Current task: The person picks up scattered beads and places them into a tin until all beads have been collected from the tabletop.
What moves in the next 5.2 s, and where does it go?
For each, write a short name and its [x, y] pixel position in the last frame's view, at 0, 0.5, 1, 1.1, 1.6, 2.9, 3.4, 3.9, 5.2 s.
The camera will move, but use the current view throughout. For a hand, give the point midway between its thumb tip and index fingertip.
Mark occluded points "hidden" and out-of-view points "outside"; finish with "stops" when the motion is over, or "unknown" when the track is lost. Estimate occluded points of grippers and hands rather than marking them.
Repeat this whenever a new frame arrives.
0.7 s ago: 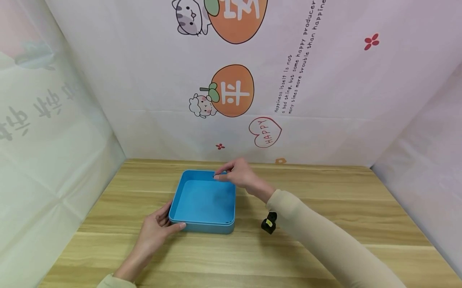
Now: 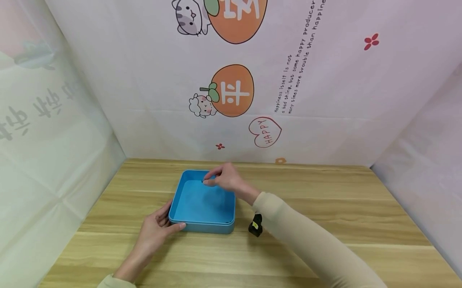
dark blue glass bead: [204, 182] [201, 184] [202, 200] [202, 200] [202, 200] [202, 200] hidden hidden hidden
right hand: [208, 181] [207, 184] [211, 179] [216, 177] [253, 182] [273, 202] stops

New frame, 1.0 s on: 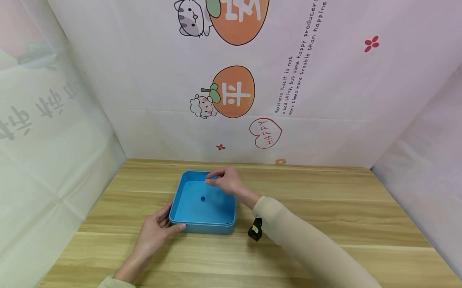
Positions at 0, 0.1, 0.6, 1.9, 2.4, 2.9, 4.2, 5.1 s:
yellow-green glass bead: [267, 206] [267, 206] [267, 206] [267, 206] [267, 206] [267, 206] [266, 204] [260, 190]
right hand: [211, 180] [217, 178] [253, 182] [273, 203] [273, 205] [273, 206] [271, 205] [265, 190]

